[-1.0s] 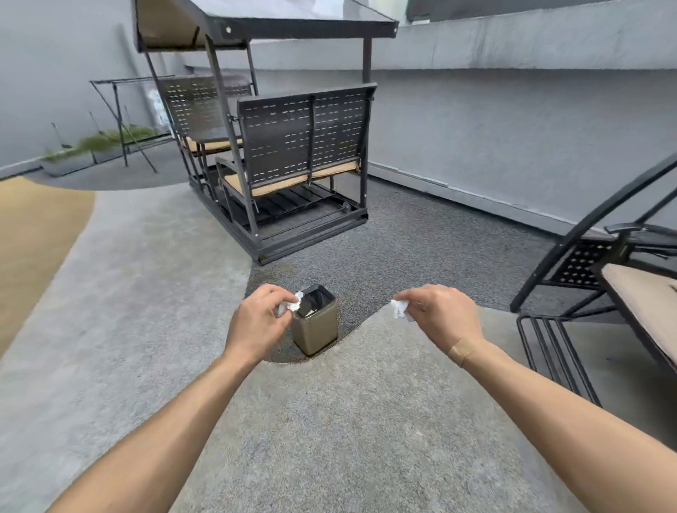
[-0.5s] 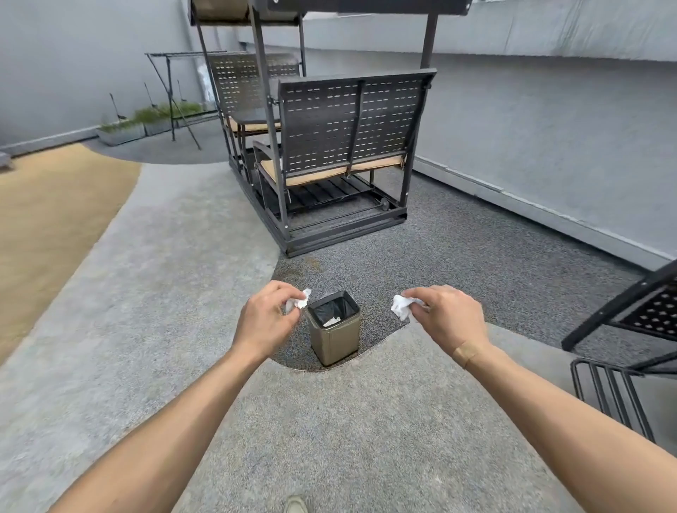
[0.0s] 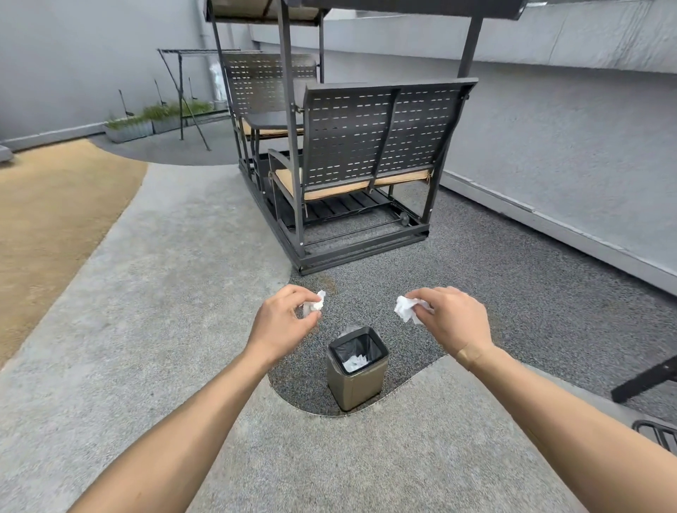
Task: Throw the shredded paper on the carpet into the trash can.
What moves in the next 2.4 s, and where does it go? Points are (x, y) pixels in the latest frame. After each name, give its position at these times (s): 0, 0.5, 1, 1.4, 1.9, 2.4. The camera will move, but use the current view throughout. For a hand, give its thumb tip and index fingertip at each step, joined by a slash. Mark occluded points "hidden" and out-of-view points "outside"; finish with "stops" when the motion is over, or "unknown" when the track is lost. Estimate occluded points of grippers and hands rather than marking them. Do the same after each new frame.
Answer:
small crumpled white paper scrap: (315, 303) (321, 256) (345, 229) (347, 246) (343, 275) (339, 318)
larger crumpled white paper scrap: (408, 309) (383, 261) (388, 235) (393, 252) (384, 283) (373, 325)
left hand: (319, 310)/(322, 300) (322, 260)/(325, 256) (347, 232)/(347, 229) (347, 247)/(348, 246) (343, 275)/(343, 275) (340, 319)/(341, 318)
right hand: (412, 301)/(407, 294) (387, 257)/(383, 252) (391, 232)/(388, 228) (397, 251)/(394, 246) (388, 282)/(386, 278) (377, 324)/(374, 322)

